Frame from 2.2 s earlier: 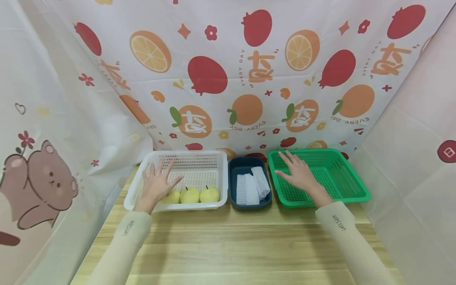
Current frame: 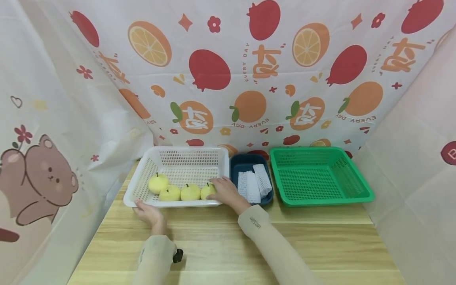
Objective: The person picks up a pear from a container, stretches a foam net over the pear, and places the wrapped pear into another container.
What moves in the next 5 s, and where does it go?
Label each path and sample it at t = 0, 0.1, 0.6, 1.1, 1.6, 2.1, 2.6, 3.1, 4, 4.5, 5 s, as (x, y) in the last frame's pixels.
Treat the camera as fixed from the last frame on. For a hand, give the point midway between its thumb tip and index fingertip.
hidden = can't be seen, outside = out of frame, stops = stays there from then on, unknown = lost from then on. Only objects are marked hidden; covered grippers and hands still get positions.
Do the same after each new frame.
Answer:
yellow pear: (209, 193) (209, 193) (209, 193) (209, 193) (209, 193) (208, 193) (207, 193) (206, 186) (227, 188) (237, 197) (245, 206)
left hand: (120, 200) (120, 200) (120, 200) (119, 200) (120, 200) (119, 201) (120, 201) (120, 200) (156, 180) (218, 199) (228, 206)
right hand: (195, 190) (195, 191) (196, 192) (196, 192) (195, 193) (195, 193) (194, 192) (192, 186) (213, 185) (225, 193) (232, 205)

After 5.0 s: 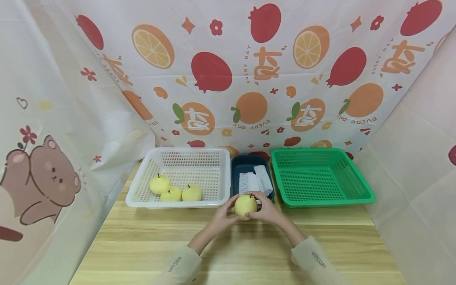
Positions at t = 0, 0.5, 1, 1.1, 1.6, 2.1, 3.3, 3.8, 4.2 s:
yellow pear: (246, 207) (247, 216) (249, 222) (249, 222) (250, 224) (250, 225) (253, 230) stops
left hand: (229, 207) (234, 215) (237, 221) (237, 222) (237, 224) (238, 227) (222, 196) stops
right hand: (233, 205) (234, 216) (235, 221) (236, 222) (239, 223) (239, 225) (242, 229) stops

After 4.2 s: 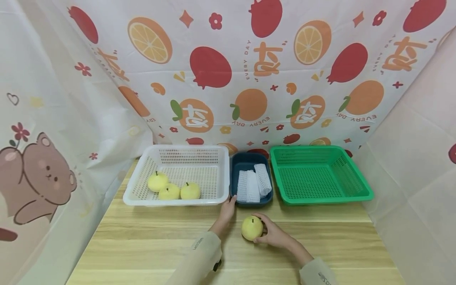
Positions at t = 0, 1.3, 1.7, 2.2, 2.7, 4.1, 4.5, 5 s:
right hand: (241, 227) (241, 227) (241, 228) (242, 227) (246, 224) (238, 191) (241, 190) (245, 187)

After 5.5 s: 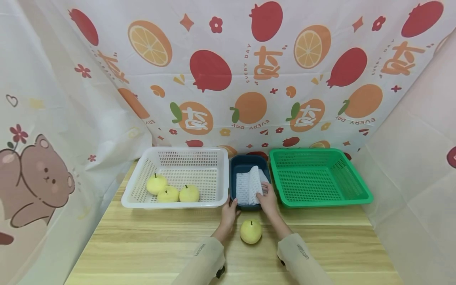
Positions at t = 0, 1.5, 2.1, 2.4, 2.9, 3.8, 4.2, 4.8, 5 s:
white foam net sleeve: (254, 184) (249, 190) (246, 191) (247, 194) (246, 200) (252, 204) (253, 212) (252, 224) (251, 228)
left hand: (221, 197) (231, 206) (229, 201) (229, 201) (230, 201) (235, 202) (237, 207) (234, 217) (232, 221)
right hand: (248, 188) (244, 195) (241, 199) (241, 202) (244, 200) (245, 198) (246, 203) (244, 215) (244, 216)

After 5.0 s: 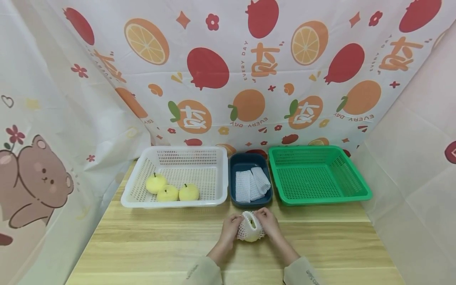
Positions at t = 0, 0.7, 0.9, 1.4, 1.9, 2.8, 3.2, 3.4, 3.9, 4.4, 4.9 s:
yellow pear: (250, 230) (250, 230) (250, 230) (250, 230) (250, 230) (252, 228) (252, 228) (252, 228) (250, 214) (246, 199) (244, 198)
white foam net sleeve: (250, 226) (250, 227) (250, 227) (251, 227) (251, 228) (252, 226) (252, 225) (251, 224) (247, 210) (244, 195) (243, 194)
left hand: (232, 219) (229, 219) (229, 219) (227, 221) (225, 221) (239, 227) (241, 229) (241, 227) (234, 212) (229, 191) (229, 192)
right hand: (244, 214) (245, 215) (246, 216) (248, 217) (248, 218) (248, 220) (249, 220) (250, 220) (247, 203) (238, 201) (236, 202)

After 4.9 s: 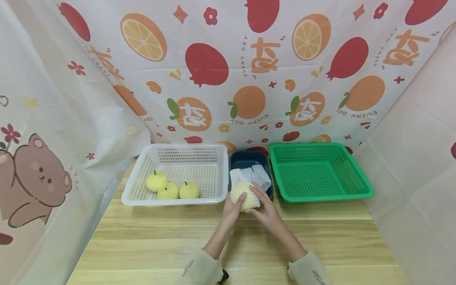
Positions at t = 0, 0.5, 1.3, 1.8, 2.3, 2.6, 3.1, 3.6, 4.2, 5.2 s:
white foam net sleeve: (243, 192) (247, 196) (249, 200) (246, 196) (246, 197) (245, 195) (246, 194) (247, 196) (245, 197) (249, 200)

